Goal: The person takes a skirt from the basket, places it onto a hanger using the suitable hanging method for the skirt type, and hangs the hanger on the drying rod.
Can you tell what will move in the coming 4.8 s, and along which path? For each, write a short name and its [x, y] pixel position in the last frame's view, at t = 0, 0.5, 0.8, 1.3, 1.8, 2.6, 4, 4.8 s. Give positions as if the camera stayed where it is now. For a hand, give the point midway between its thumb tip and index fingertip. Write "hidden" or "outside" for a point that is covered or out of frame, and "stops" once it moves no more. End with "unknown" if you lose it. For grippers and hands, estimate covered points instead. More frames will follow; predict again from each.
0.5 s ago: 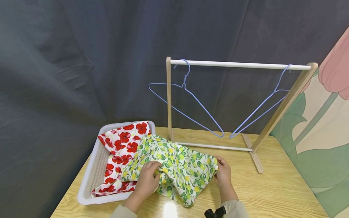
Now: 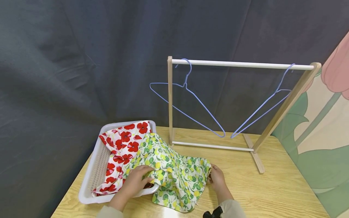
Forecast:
lemon-print skirt: [173, 171] [174, 173] [176, 175] [185, 176] [187, 177] [196, 178] [200, 179] [204, 170]
left hand: [158, 174] [159, 174] [165, 173] [178, 179] [182, 180] [192, 189] [183, 179] [171, 165]

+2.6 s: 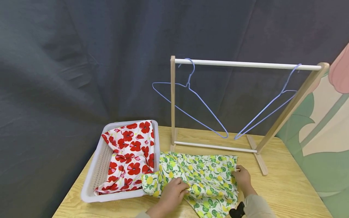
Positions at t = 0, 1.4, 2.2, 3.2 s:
lemon-print skirt: [198, 179] [202, 180] [207, 170] [206, 169]
left hand: [194, 190] [185, 179] [173, 165] [168, 164]
right hand: [238, 170] [240, 186] [238, 164] [243, 169]

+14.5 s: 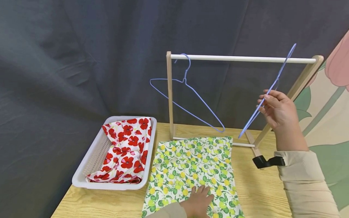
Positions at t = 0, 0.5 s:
right hand: [268, 93] [274, 100]

